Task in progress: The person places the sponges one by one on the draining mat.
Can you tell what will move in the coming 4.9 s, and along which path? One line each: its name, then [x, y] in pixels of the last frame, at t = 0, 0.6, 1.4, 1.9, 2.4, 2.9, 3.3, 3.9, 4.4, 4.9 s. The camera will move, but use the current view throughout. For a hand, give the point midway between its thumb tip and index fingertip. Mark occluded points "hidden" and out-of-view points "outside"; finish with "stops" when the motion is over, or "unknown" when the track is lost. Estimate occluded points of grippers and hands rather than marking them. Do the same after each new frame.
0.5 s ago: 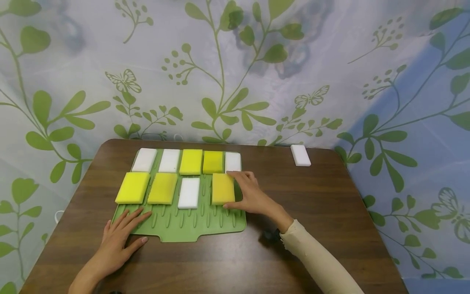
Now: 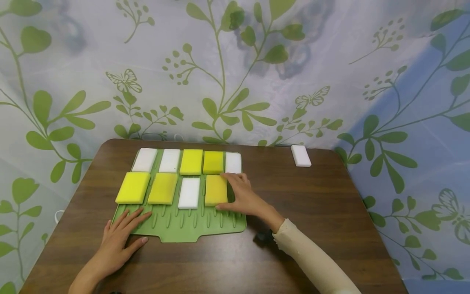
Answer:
right hand: [221, 191] [220, 191] [223, 192] [237, 187] [254, 181] [271, 175] [282, 170] [292, 165] [298, 161] [302, 156]

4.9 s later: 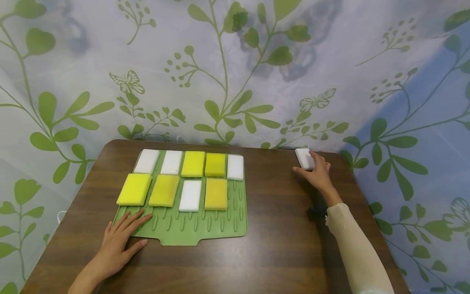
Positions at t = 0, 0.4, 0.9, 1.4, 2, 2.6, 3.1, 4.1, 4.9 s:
white sponge: [305, 158] [306, 158] [307, 157] [301, 157] [299, 157] [299, 159] [294, 163] [272, 175] [256, 188]
right hand: [307, 159] [308, 157] [309, 156] [304, 157] [304, 156] [304, 159] [299, 164] [275, 176] [258, 189]

